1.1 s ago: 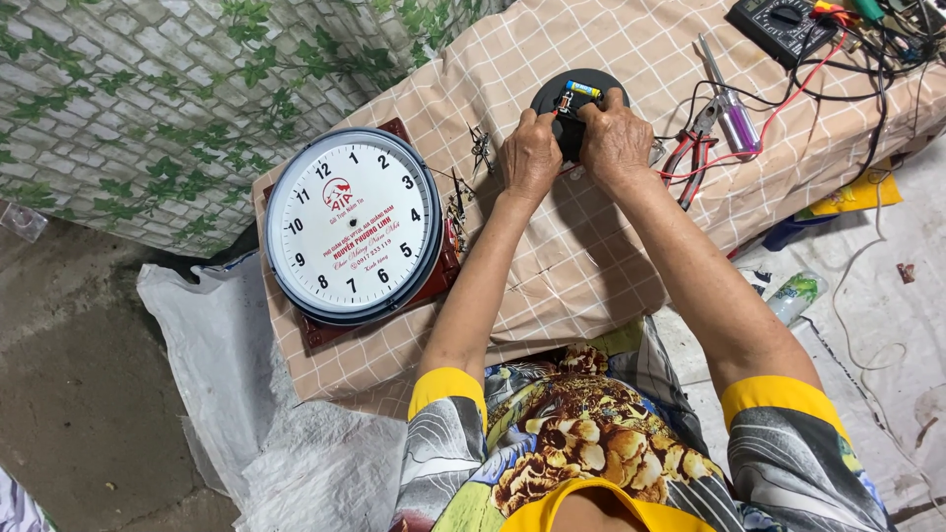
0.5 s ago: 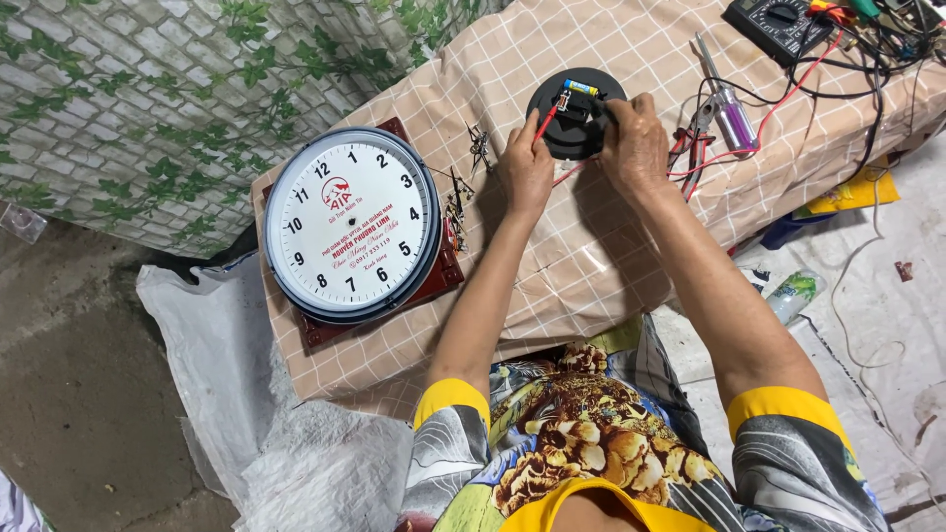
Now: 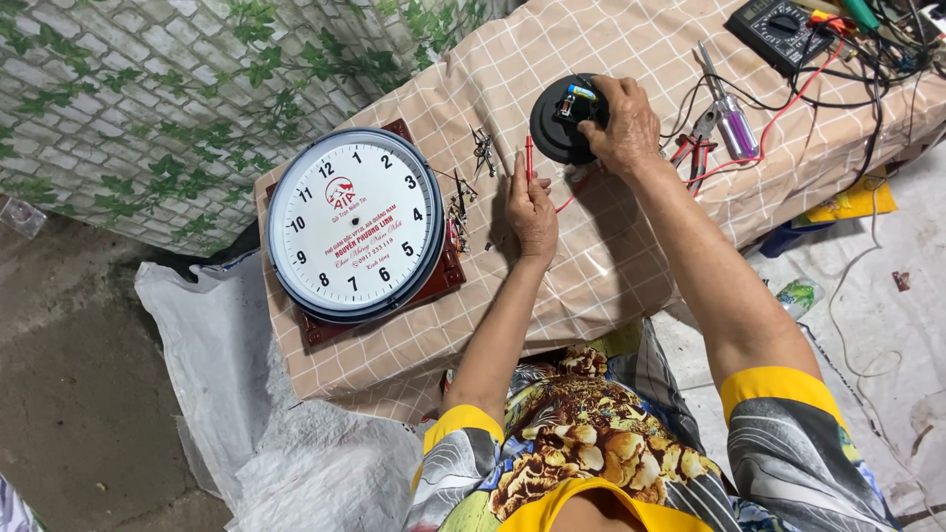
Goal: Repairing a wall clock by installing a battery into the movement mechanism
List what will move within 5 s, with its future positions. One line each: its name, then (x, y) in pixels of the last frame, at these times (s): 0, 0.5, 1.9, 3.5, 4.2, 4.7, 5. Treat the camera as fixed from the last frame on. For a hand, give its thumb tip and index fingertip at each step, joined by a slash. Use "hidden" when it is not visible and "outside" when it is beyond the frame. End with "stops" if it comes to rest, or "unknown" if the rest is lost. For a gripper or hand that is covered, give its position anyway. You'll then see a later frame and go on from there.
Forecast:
red multimeter probe: (529, 157) (530, 157) (531, 156) (556, 123) stops
left hand: (530, 179)/(520, 151) (530, 183)/(521, 153) (531, 180)/(528, 155) (558, 152)/(552, 119) (550, 152)/(553, 123) (552, 153)/(552, 121) (556, 158)/(554, 123)
right hand: (583, 126)/(595, 80) (571, 131)/(584, 91) (595, 127)/(590, 116) (593, 130)/(588, 122) stops

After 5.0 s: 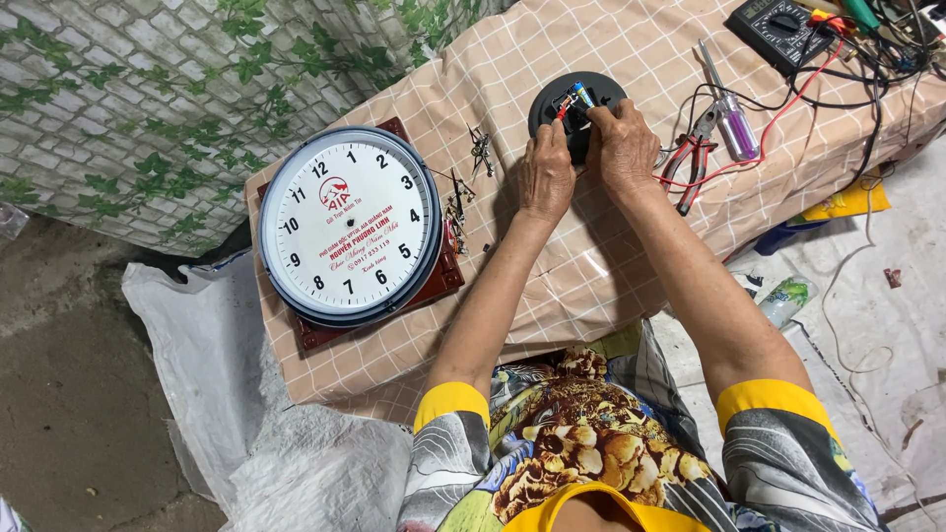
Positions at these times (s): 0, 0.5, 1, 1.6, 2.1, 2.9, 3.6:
left hand: (559, 155)/(557, 119) (555, 152)/(553, 118) (551, 156)/(553, 116) (552, 154)/(555, 118) (550, 151)/(557, 118) (548, 141)/(556, 113) (545, 137)/(553, 109)

